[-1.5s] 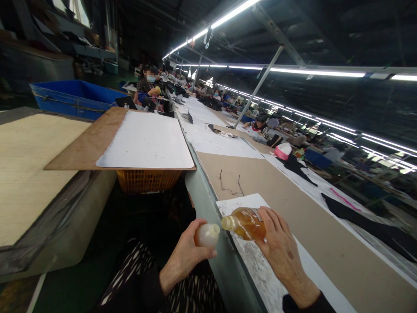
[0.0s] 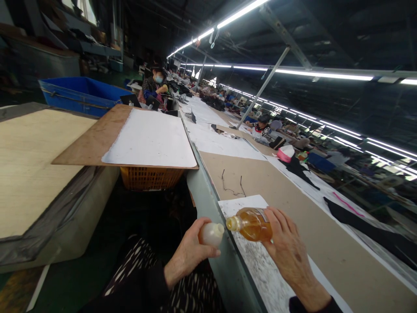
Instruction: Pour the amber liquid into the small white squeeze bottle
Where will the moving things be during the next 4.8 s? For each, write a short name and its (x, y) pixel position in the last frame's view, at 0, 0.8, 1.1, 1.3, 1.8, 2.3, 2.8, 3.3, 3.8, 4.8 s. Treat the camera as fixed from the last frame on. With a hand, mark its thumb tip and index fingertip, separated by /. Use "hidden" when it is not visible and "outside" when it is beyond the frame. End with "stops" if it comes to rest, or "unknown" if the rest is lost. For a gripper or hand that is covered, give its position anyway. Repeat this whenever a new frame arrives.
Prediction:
right hand: (265, 229)/(265, 211) (266, 227)/(266, 210) (267, 226)/(267, 210) (268, 226)/(267, 209) (271, 225)/(270, 209) (272, 225)/(271, 209) (275, 226)/(272, 208) (277, 227)/(274, 208) stops

